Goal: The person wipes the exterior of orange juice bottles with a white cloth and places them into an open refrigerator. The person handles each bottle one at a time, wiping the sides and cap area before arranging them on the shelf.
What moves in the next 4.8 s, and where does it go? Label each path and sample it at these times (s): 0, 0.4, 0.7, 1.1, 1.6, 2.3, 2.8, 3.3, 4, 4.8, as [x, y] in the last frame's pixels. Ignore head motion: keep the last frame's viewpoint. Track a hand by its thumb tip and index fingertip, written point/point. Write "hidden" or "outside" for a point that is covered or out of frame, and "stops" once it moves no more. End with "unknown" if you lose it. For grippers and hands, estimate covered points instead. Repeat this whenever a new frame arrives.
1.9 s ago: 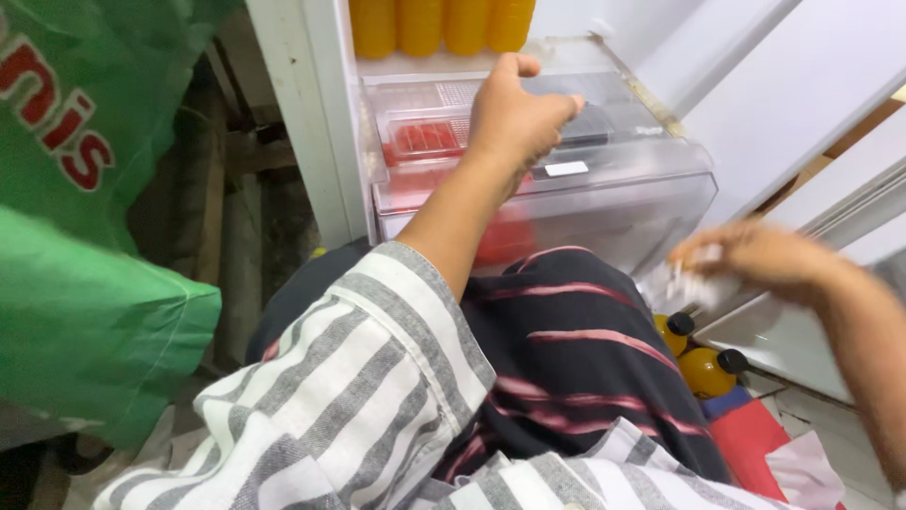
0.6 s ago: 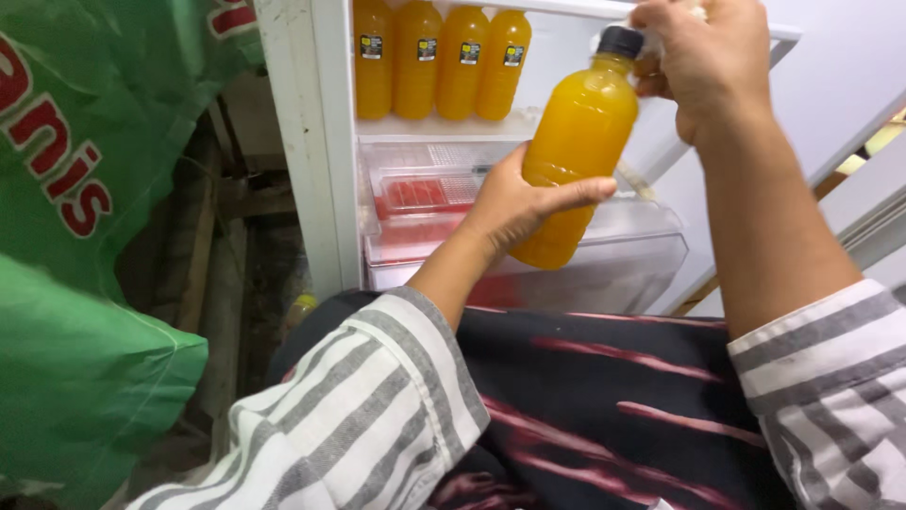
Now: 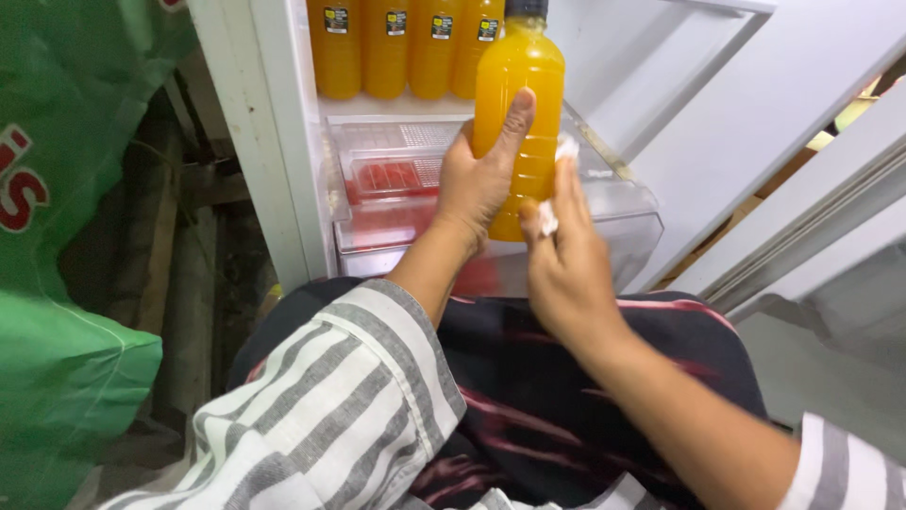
orange juice bottle with black cap: [518, 125] [548, 133] [557, 138] [564, 126] [542, 134] [539, 125] [544, 147] [528, 141] [506, 136] [501, 132]
small crumpled white tissue: [558, 181] [527, 125] [502, 79] [547, 69] [608, 57] [601, 72] [621, 61] [592, 74] [673, 233] [729, 341]
left hand: [529, 102]/[526, 121] [546, 109]/[559, 122] [516, 94]/[585, 124] [529, 88]/[571, 111] [575, 183]/[540, 99] [574, 187]/[520, 91] [563, 196]/[557, 114] [567, 128]/[529, 108] [544, 106]/[517, 95] [527, 101]/[506, 86]
right hand: [535, 201]/[571, 150] [621, 9]/[577, 41] [593, 14]/[529, 53] [619, 23]/[568, 27] [574, 43]/[541, 45] [525, 54]/[551, 34] [603, 68]/[533, 62] [552, 43]/[526, 62] [564, 114]/[520, 141] [719, 296]/[699, 316]

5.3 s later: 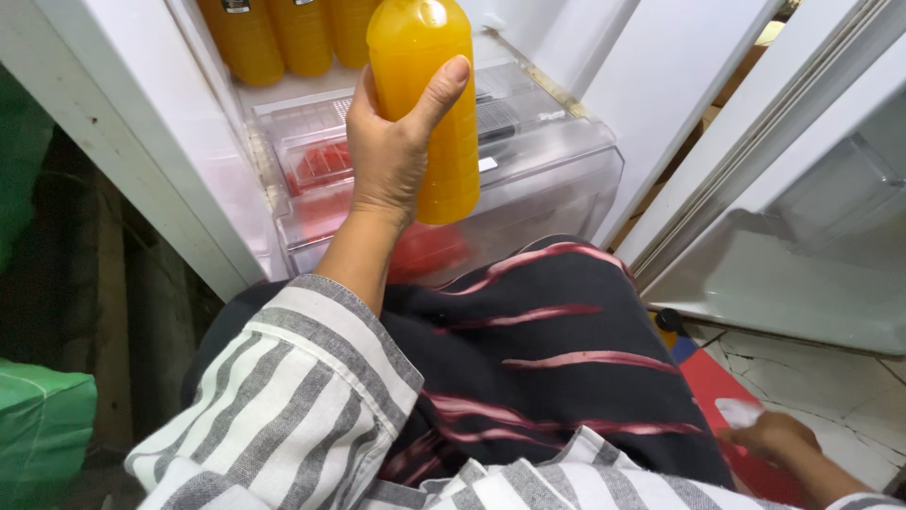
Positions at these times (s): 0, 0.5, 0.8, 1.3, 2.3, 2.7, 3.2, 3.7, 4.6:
orange juice bottle with black cap: [429, 106] [434, 108] [417, 98] [430, 106] [424, 84] [443, 64] [419, 81] [491, 118] [475, 113]
large white tissue sheet: [738, 414] [740, 251] [477, 126] [459, 72] [444, 189] [448, 180] [475, 44] [532, 46] [532, 99]
left hand: [457, 71]/[428, 52] [463, 69]/[435, 53] [445, 69]/[435, 61] [446, 54]/[429, 57] [444, 60]/[418, 36] [509, 99]/[379, 4] [461, 75]/[378, 19] [495, 104]/[487, 61] [487, 90]/[471, 74]
right hand: [718, 422]/[755, 434] [767, 201]/[734, 213] [500, 85]/[507, 19] [483, 13]/[416, 39] [441, 100]/[388, 119] [432, 101]/[394, 102] [518, 21]/[496, 19] outside [491, 35]/[475, 38]

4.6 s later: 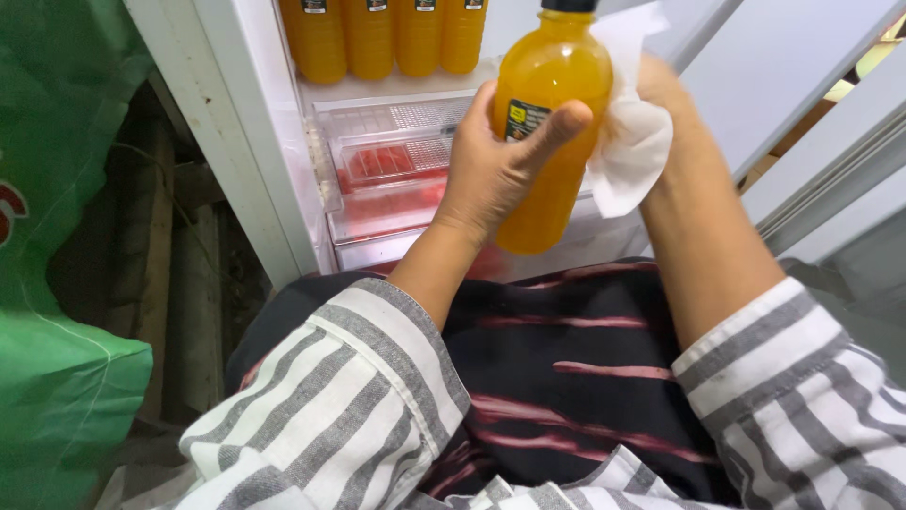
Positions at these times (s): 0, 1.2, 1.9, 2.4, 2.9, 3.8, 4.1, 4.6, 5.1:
orange juice bottle with black cap: [549, 130] [449, 92] [493, 135] [508, 128] [500, 58] [470, 37] [461, 31] [505, 9] [505, 9]
large white tissue sheet: [628, 125] [527, 198] [546, 193] [533, 191] [539, 118] [507, 81] [499, 77] [504, 78] [720, 188]
left hand: [573, 110]/[545, 91] [542, 64]/[489, 52] [536, 80]/[465, 68] [537, 125]/[461, 73] [532, 130]/[462, 97] [541, 153]/[478, 104] [545, 151]/[479, 107] [531, 146]/[474, 112] [553, 146]/[513, 122]
right hand: [567, 53]/[548, 54] [485, 127]/[453, 143] [495, 187]/[500, 111] [496, 134]/[502, 105] [513, 91]/[522, 61] [495, 43]/[513, 35] [484, 37]/[509, 42] [497, 77]/[514, 48] [717, 179]/[695, 166]

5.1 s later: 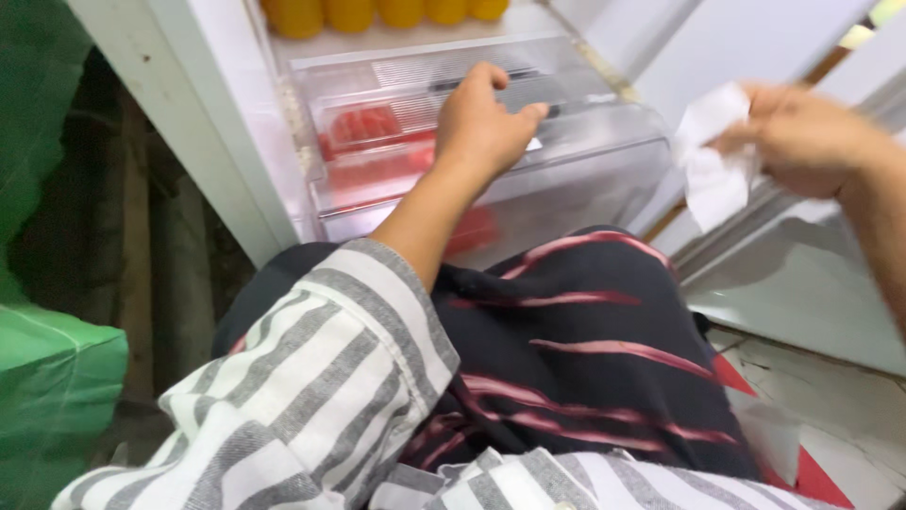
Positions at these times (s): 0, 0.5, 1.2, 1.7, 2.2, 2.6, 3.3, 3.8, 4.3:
orange juice bottle with black cap: hidden hidden [623, 88] [501, 62] [489, 56] [506, 64] [537, 78] [555, 87] [538, 74]
large white tissue sheet: [715, 156] [724, 117] [745, 31] [572, 26] outside [540, 40] [605, 5] outside hidden
left hand: [540, 109]/[498, 83] [543, 130]/[515, 105] [624, 155]/[581, 51] [536, 20]/[501, 23] outside/[481, 8] [525, 14]/[484, 17] [542, 16]/[537, 6] outside/[601, 38] [572, 80]/[532, 44]
right hand: [713, 146]/[691, 131] [672, 301]/[682, 303] [724, 1]/outside outside outside outside/[517, 12] outside outside outside

